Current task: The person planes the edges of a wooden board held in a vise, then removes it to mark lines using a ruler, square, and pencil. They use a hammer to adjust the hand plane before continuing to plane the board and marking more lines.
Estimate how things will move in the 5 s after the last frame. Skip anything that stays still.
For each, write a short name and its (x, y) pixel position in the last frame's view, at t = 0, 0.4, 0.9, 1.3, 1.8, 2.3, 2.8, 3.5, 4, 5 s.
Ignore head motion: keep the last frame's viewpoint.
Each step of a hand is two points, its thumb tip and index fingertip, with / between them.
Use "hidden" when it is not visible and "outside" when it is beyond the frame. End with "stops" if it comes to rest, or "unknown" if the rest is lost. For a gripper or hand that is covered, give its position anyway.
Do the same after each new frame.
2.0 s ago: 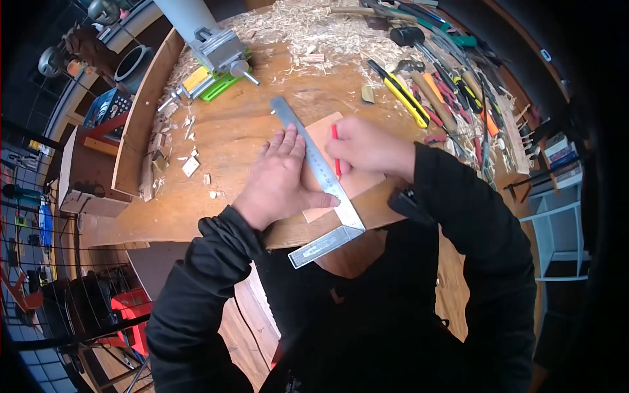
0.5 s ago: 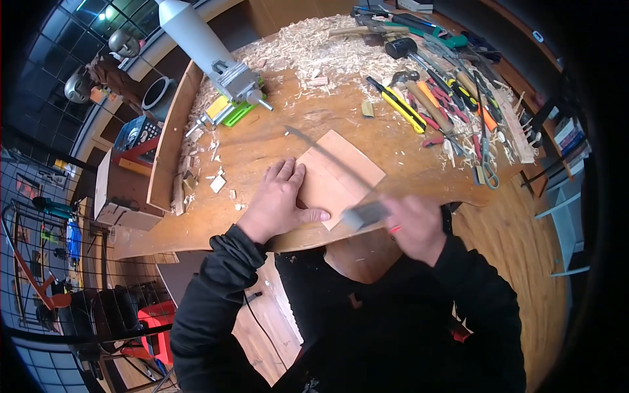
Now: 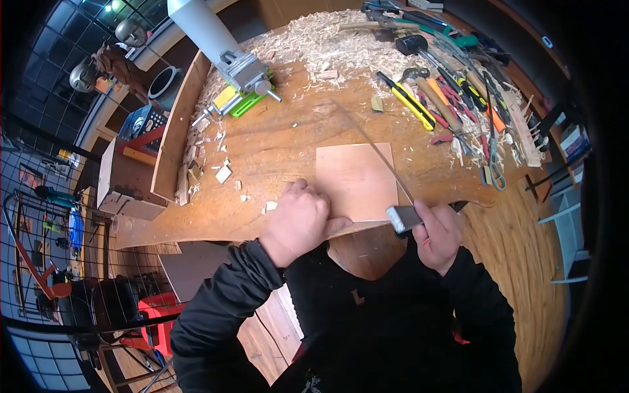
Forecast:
steel try square: (381, 157) (361, 188) (357, 189) (345, 206) (352, 227) (366, 238) (360, 240) (340, 206) (321, 218) (298, 206)
red pencil: (400, 252) (397, 271) (419, 248) (432, 241) (404, 253) (405, 256) (394, 259) (377, 255) (386, 242) (402, 216)
left hand: (344, 226)/(315, 214) (347, 227)/(321, 216) (339, 226)/(331, 175) (320, 209)/(318, 168) (329, 222)/(334, 198) (344, 245)/(343, 219) (333, 245)/(327, 211) (340, 230)/(315, 191) (332, 229)/(308, 198) (308, 212)/(305, 196)
right hand: (416, 221)/(416, 201) (386, 254)/(381, 242) (392, 244)/(394, 230) (403, 249)/(393, 240) (387, 260)/(385, 255) (390, 261)/(391, 244) (383, 261)/(379, 238) (355, 251)/(361, 229) (331, 268)/(333, 242) (387, 217)/(395, 195)

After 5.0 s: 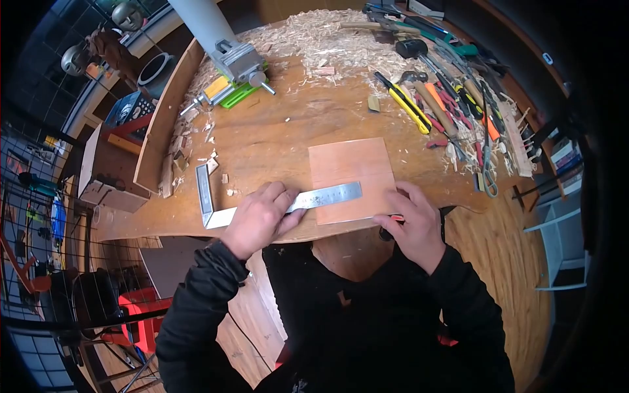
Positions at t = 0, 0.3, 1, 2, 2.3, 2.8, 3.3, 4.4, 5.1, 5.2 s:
steel try square: (288, 203) (291, 201) (297, 226) (299, 226) (288, 226) (289, 226) (289, 227) (288, 227) (297, 233) (298, 233)
thin square wooden board: (352, 179) (351, 178) (352, 190) (351, 190) (350, 191) (351, 191) (350, 191) (350, 190) (365, 190) (365, 190)
red pencil: (396, 218) (396, 218) (403, 234) (383, 230) (380, 241) (376, 244) (377, 244) (378, 245) (402, 245) (402, 245)
left hand: (298, 210)/(296, 193) (303, 209)/(301, 192) (308, 234)/(306, 214) (302, 238)/(303, 216) (290, 235)/(288, 215) (304, 236)/(301, 214) (306, 235)/(299, 217) (305, 234)/(294, 221) (320, 239)/(310, 224) (321, 239)/(312, 224)
right hand: (380, 218)/(390, 196) (379, 220)/(389, 198) (383, 228)/(392, 208) (367, 232)/(372, 209) (373, 235)/(370, 217) (372, 233)/(366, 219) (372, 232)/(366, 218) (373, 231)/(365, 217) (401, 232)/(385, 219) (401, 231)/(385, 219)

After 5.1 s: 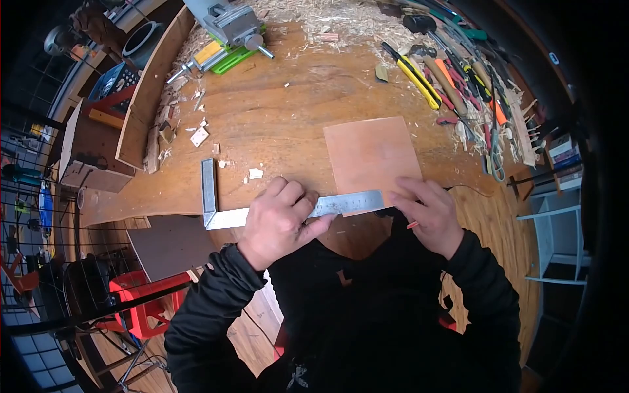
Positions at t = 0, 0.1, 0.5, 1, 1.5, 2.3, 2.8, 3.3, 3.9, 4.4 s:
steel try square: (300, 209) (301, 209) (305, 212) (310, 212) stops
red pencil: (413, 225) (412, 225) (415, 226) (431, 216) (450, 204) (438, 199) (431, 195) (422, 201) (417, 201) hidden
right hand: (410, 211)/(396, 196) (411, 210)/(396, 195) (413, 209)/(399, 196) (418, 205)/(417, 194) (426, 189)/(413, 191) unknown

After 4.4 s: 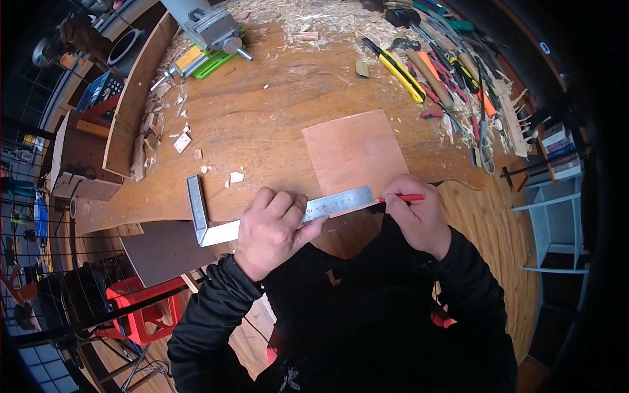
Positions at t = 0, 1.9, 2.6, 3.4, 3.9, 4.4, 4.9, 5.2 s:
steel try square: (293, 214) hidden (283, 209) (239, 208) (242, 169) (249, 167) stops
thin square wooden board: (357, 159) (357, 159) (357, 156) (345, 160) (341, 164) stops
red pencil: hidden (413, 194) (388, 150) (369, 160) (366, 183) (366, 181) (382, 183) (360, 101)

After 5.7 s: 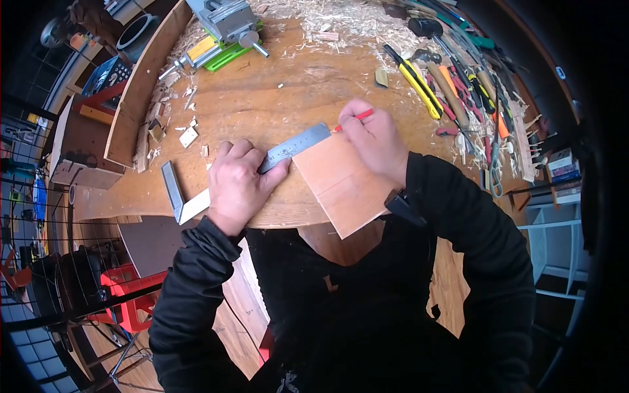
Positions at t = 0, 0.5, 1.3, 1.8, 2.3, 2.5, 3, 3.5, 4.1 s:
steel try square: (258, 167) (258, 167) (260, 168) (260, 168) (260, 168) (260, 168) (265, 204) (267, 203) (290, 229)
red pencil: (354, 120) (351, 121) (352, 121) (351, 120) (352, 121) (356, 112) (427, 152) (413, 183) (416, 188)
right hand: (343, 118)/(342, 125) (341, 120)/(340, 126) (342, 117)/(341, 126) (342, 119)/(341, 126) (341, 120)/(340, 127) (344, 108)/(337, 115) (407, 145)/(394, 145) (400, 198)/(403, 171) (397, 210)/(407, 177)

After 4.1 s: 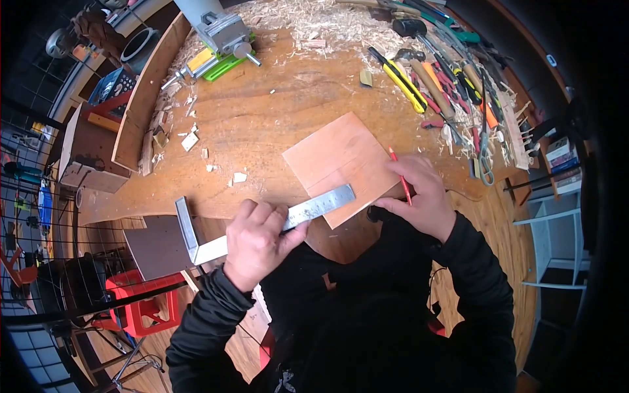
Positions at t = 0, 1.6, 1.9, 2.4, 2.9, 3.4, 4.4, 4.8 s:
steel try square: (282, 220) (289, 227) (290, 227) (290, 227) (290, 226) (291, 227) (259, 230) (253, 227)
thin square wooden board: (342, 168) (340, 167) (340, 167) (340, 167) (340, 167) (340, 167) (344, 166) (365, 162)
red pencil: (401, 177) (394, 191) (386, 194) (383, 195) (386, 192) (382, 195) (392, 184) (377, 200)
left hand: (299, 225)/(286, 215) (307, 230)/(295, 216) (307, 230)/(295, 216) (307, 230)/(294, 216) (307, 230)/(294, 216) (307, 229)/(294, 215) (274, 234)/(258, 221) (269, 229)/(249, 220)
right hand: (385, 200)/(390, 166) (380, 190)/(378, 200) (371, 196)/(373, 199) (369, 197)/(371, 199) (370, 194)/(371, 199) (369, 196)/(372, 200) (378, 207)/(387, 182) (362, 222)/(371, 192)

